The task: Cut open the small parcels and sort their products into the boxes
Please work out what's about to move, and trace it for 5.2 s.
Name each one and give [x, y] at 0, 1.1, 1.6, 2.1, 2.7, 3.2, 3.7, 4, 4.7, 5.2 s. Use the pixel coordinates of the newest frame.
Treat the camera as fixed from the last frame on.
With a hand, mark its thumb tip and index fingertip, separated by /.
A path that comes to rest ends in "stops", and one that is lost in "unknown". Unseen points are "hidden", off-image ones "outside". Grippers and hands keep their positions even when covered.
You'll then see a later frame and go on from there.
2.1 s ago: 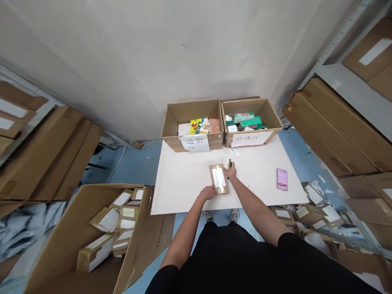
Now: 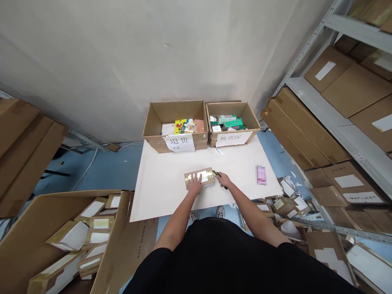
small taped cardboard parcel with white label: [200, 178] [200, 174] [196, 175] [179, 180] [190, 179] [189, 179] [192, 178] [193, 176] [198, 176] [198, 175]
black and yellow utility knife: [220, 179] hidden [208, 179] [192, 184] [189, 170] [189, 172] [199, 190] [212, 191] [217, 183] [216, 182]
left hand: [203, 183]/[201, 174] [196, 182]/[193, 172] [191, 186]/[189, 176] [175, 183]/[171, 172] [189, 188]/[188, 171] [189, 188]/[187, 171] [189, 189]/[188, 172] [196, 182]/[188, 170] [200, 180]/[198, 170] [200, 179]/[198, 169]

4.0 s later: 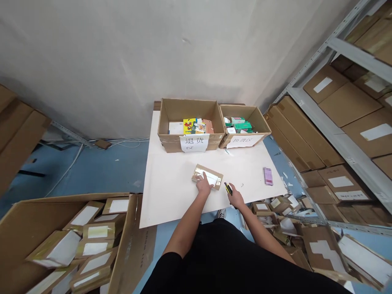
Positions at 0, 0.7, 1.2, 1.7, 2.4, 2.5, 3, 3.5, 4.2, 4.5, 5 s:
small taped cardboard parcel with white label: [208, 177] [212, 177] [212, 176] [212, 176] [212, 176] [212, 175] [214, 174] [227, 176] [231, 178] stops
black and yellow utility knife: [230, 192] [232, 184] [231, 183] [231, 181] [232, 182] [229, 179] [236, 183] [231, 164] [243, 170] [249, 180] [247, 182]
left hand: [212, 183]/[202, 171] [215, 181]/[211, 170] [215, 180]/[211, 170] [215, 180]/[211, 171] [215, 179]/[211, 170] [215, 179]/[211, 170] [217, 176]/[209, 168] [223, 181]/[219, 179] [234, 181]/[226, 175] [234, 183]/[228, 175] unknown
right hand: [229, 193]/[229, 184] [231, 179]/[230, 182] [230, 179]/[230, 181] [230, 180]/[230, 182] [231, 178]/[231, 180] [229, 177]/[230, 178] [233, 180]/[234, 182] [229, 169]/[234, 165] [243, 169]/[244, 171] [247, 175]/[249, 180] [246, 180]/[248, 184]

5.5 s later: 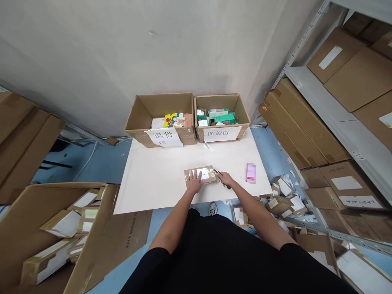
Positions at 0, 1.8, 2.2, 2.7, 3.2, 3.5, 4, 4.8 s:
small taped cardboard parcel with white label: [200, 176] [188, 174] [191, 174] [192, 176] [191, 175] [179, 173] stops
left hand: [204, 180]/[200, 171] [189, 173]/[184, 169] [187, 176]/[181, 167] [185, 175]/[182, 176] [181, 174]/[180, 177] [172, 176]/[169, 173] [170, 179]/[171, 176] [169, 177]/[171, 178]
right hand: [216, 173]/[218, 178] [227, 175]/[228, 173] [198, 185]/[193, 173] [197, 180]/[196, 170] [187, 178]/[197, 165] [176, 178]/[182, 165] [176, 176]/[183, 164] [178, 181]/[184, 167]

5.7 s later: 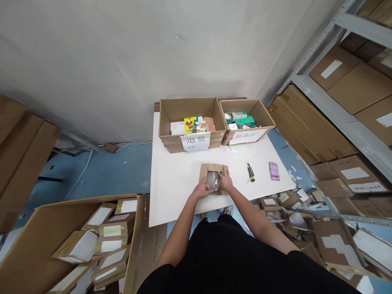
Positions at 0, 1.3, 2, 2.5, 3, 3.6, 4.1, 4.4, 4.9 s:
small taped cardboard parcel with white label: [213, 179] [217, 177] [201, 176] [180, 178] stops
clear bubble wrap bag: [213, 180] [215, 176] [213, 174] [212, 174] [209, 179] [206, 182] [203, 184] [216, 182] [216, 182]
pink and yellow product packet: hidden hidden [213, 176] [214, 180] [213, 181] [216, 180] [217, 179] [221, 179] [235, 171]
left hand: [212, 192]/[210, 191] [210, 194]/[211, 191] [197, 193]/[198, 187] [176, 198]/[177, 192] [211, 193]/[215, 189] unknown
right hand: [221, 181]/[218, 172] [212, 184]/[210, 172] [220, 171]/[214, 168] [221, 176]/[220, 166] [220, 190]/[217, 182] [233, 188]/[234, 180] [221, 194]/[220, 183] [225, 194]/[223, 184] [241, 174]/[237, 171]

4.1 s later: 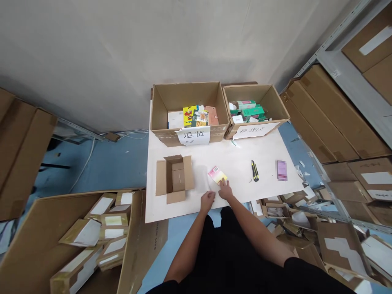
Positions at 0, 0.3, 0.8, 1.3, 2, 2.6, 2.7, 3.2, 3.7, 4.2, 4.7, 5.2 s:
small taped cardboard parcel with white label: [175, 178] [175, 178] [175, 178] [175, 178] [175, 178] [175, 178] [175, 178] [175, 178] [175, 178] [175, 178] [178, 177] [193, 184]
clear bubble wrap bag: [203, 179] [216, 178] [216, 178] [216, 178] [216, 178] [216, 178] [216, 178] [216, 178] [210, 177] [226, 180] [206, 168] [222, 172]
pink and yellow product packet: [217, 176] [221, 176] [236, 171] [251, 160] [249, 151] [219, 134] [215, 117] hidden hidden hidden hidden hidden
left hand: [213, 192]/[212, 192] [221, 183]/[219, 181] [235, 177]/[229, 173] [243, 167]/[233, 156] [247, 160]/[238, 149] [215, 137]/[209, 130] [208, 121]/[203, 115] [207, 177]/[209, 172] [210, 190]/[207, 179] [231, 198]/[236, 191] [177, 194]/[174, 190] [193, 206]/[191, 201]
right hand: [220, 192]/[220, 181] [225, 193]/[223, 181] [242, 176]/[239, 171] [257, 170]/[249, 160] [255, 162]/[248, 151] [227, 135]/[224, 129] [225, 119]/[225, 114] [221, 168]/[217, 164] [223, 192]/[218, 184] [233, 185]/[231, 187] [211, 183]/[206, 179] unknown

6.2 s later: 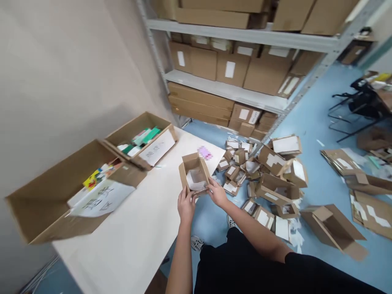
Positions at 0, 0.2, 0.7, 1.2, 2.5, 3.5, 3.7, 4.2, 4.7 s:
small taped cardboard parcel with white label: [195, 174] [227, 174] [304, 167] [300, 181] hidden hidden hidden hidden hidden
clear bubble wrap bag: [195, 180] [224, 178] [296, 170] hidden hidden hidden hidden hidden hidden
left hand: [194, 196]/[195, 193] [226, 186]/[227, 183] [289, 168]/[294, 167] [247, 173]/[249, 167] outside outside unknown
right hand: [209, 192]/[205, 189] [240, 185]/[236, 181] [304, 183]/[303, 177] [264, 170]/[262, 163] outside outside unknown

